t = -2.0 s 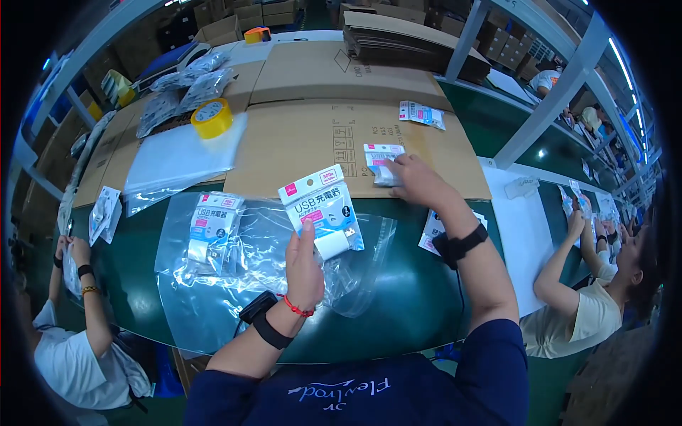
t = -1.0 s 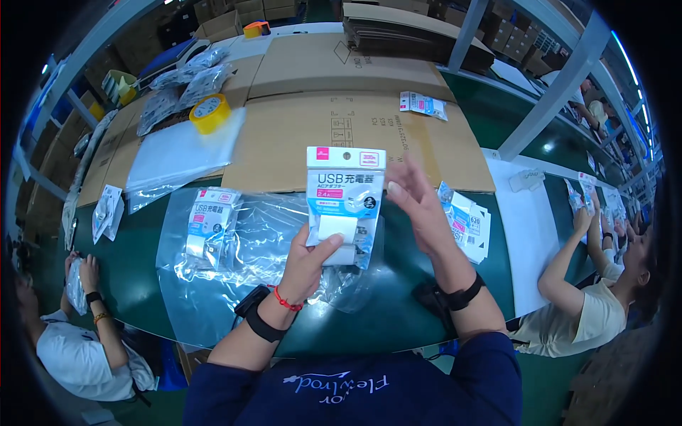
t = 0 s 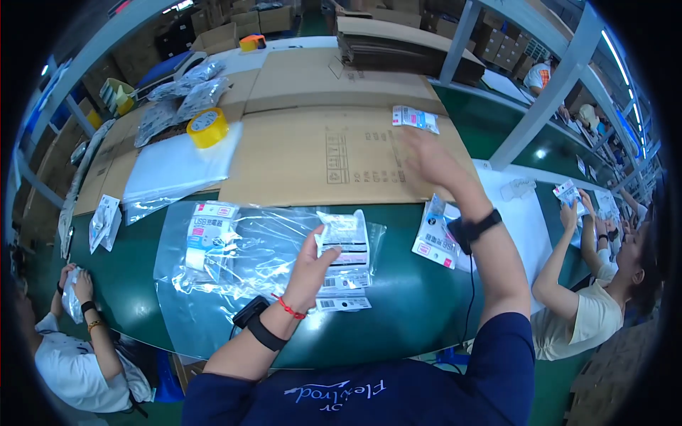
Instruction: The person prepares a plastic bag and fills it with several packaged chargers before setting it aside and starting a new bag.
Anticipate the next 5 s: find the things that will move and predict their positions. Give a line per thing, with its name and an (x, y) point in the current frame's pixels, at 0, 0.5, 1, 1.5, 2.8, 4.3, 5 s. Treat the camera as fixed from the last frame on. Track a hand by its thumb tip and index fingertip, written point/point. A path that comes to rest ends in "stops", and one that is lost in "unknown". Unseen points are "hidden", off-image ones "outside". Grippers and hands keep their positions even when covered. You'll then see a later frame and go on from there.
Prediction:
stack of packaged USB chargers: (343, 261) (348, 263) (348, 261) (337, 253) (351, 256) (362, 296) (357, 288)
packaged USB charger: (416, 119) (399, 119) (404, 121) (376, 152) (341, 275) (381, 300) (380, 296)
left hand: (338, 248)/(333, 227) (343, 252)/(337, 229) (345, 250)/(339, 228) (331, 243)/(326, 218) (337, 255)/(328, 223) (340, 281)/(339, 276) (341, 287)/(343, 280)
right hand: (412, 162)/(401, 137) (416, 140)/(411, 118) (407, 139)/(409, 119) (393, 177)/(389, 142) (361, 256)/(351, 234) (353, 279)/(353, 266) (345, 277)/(340, 268)

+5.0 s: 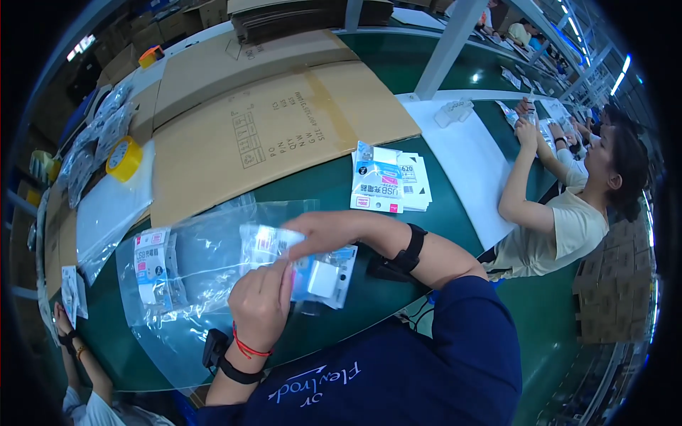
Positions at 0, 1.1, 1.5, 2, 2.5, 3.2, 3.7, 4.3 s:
stack of packaged USB chargers: (304, 266) (272, 256) (232, 264) (206, 277) (200, 269) stops
packaged USB charger: (314, 275) (275, 253) (234, 263) (207, 276) hidden hidden hidden hidden
clear plastic bag: (213, 266) (211, 270) (237, 265) (243, 267) stops
left hand: (284, 272)/(281, 265) (316, 294)/(331, 285) (346, 297)/(362, 294) (352, 304)/(368, 305) (302, 332)/(321, 322) (300, 292)/(309, 282) (327, 306)/(332, 295) (323, 310)/(330, 301)
right hand: (285, 260)/(281, 251) (256, 243)/(258, 241) (226, 252)/(228, 244) (224, 267)/(229, 266) (265, 285)/(252, 273) (380, 169)/(380, 139) (306, 228)/(287, 196) (311, 244)/(286, 213)

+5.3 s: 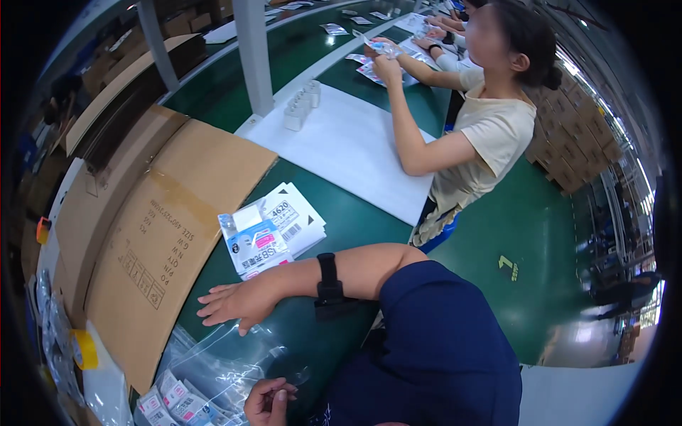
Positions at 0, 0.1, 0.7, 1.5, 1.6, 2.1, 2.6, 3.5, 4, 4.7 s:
left hand: (278, 390)/(276, 380) (278, 391)/(277, 381) (288, 402)/(285, 388) (288, 400)/(284, 388) (287, 399)/(283, 388) (284, 399)/(281, 385) (289, 400)/(284, 384) (290, 401)/(288, 384) (292, 394)/(289, 379) (294, 394)/(291, 379)

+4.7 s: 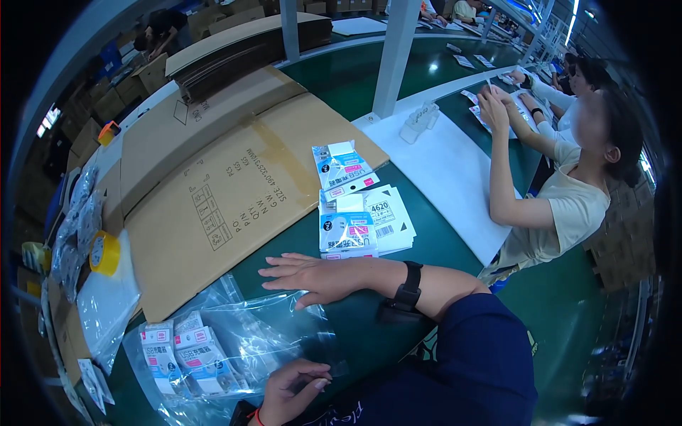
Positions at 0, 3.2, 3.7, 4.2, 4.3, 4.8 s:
bunch of packaged USB chargers: (343, 168) (343, 168) (343, 168) (334, 165) (332, 156) (248, 136)
left hand: (318, 382)/(324, 367) (317, 376)/(321, 363) (319, 376)/(324, 362) (320, 373)/(324, 360) (318, 372)/(322, 359) (276, 369)/(227, 340)

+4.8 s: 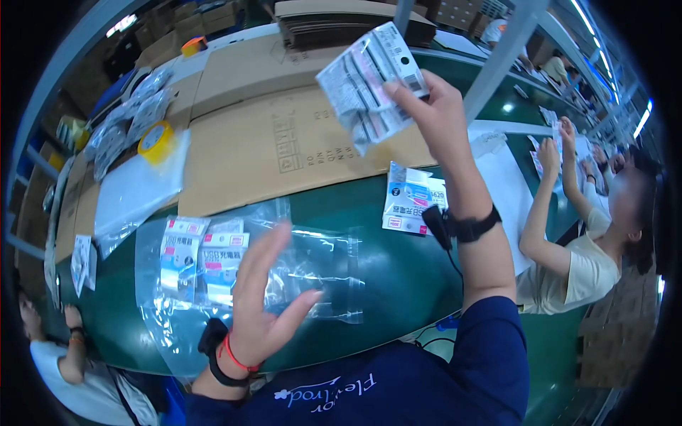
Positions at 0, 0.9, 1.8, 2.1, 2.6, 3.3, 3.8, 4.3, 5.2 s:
clear plastic bag: (261, 268) (261, 268) (261, 268) (261, 268) (261, 268) (264, 267) (256, 268) (242, 275) (234, 280)
bunch of packaged USB chargers: (371, 85) (316, 153) (312, 214) (313, 215) (306, 220) (389, 144) (373, 283) (317, 268) (247, 245)
left hand: (314, 287)/(287, 236) (220, 212)/(241, 190) (300, 217)/(283, 188) (297, 221)/(287, 196) (277, 220)/(267, 195) (336, 277)/(316, 269) (325, 276)/(317, 275) (337, 291)/(331, 287) (361, 311)/(359, 298)
right hand: (389, 91)/(390, 86) (340, 182)/(334, 139) (309, 204)/(311, 146) (309, 204)/(322, 145) (314, 196)/(306, 169) (404, 119)/(384, 110) (360, 267)/(348, 253) (316, 265)/(300, 252) (264, 255)/(268, 262)

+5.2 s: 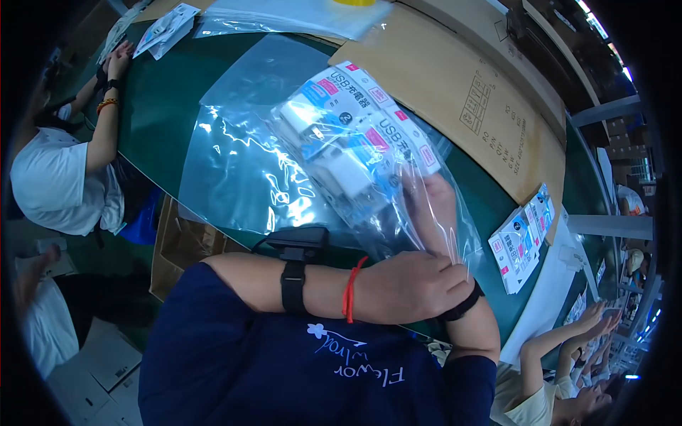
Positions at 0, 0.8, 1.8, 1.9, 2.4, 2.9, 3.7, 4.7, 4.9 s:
stack of packaged USB chargers: (357, 160) (357, 160) (358, 106) (327, 90) (199, 71) (212, 78) hidden hidden hidden
clear plastic bag: (373, 170) (389, 161) (391, 147) (365, 127) (225, 74) (268, 92) stops
stack of packaged USB chargers: (325, 106) (325, 106) (316, 91) (287, 91) (163, 86) (173, 83) hidden hidden hidden
bunch of packaged USB chargers: (400, 149) (406, 137) (384, 113) (356, 90) (220, 58) (234, 75) hidden hidden hidden
clear plastic bag: (245, 160) (245, 160) (245, 160) (245, 160) (245, 160) (374, 159) (397, 152) (385, 138) (385, 138)
packaged USB charger: (539, 211) (539, 211) (539, 211) (539, 211) (539, 211) (539, 211) (539, 211) (494, 208) (490, 169)
left hand: (442, 293)/(455, 284) (431, 214)/(462, 189) (375, 143)/(391, 107) (352, 118)/(362, 85) (222, 66)/(222, 37) (393, 187)/(403, 159) (447, 189)/(449, 165) (477, 210)/(505, 188) (479, 196)/(486, 168)
right hand: (401, 171)/(393, 177) (422, 185)/(407, 181) (441, 201)/(435, 172) (449, 203)/(444, 176) (455, 206)/(453, 179) (465, 220)/(466, 195) (459, 225)/(461, 195) (514, 205)/(497, 197) (527, 207)/(531, 186)

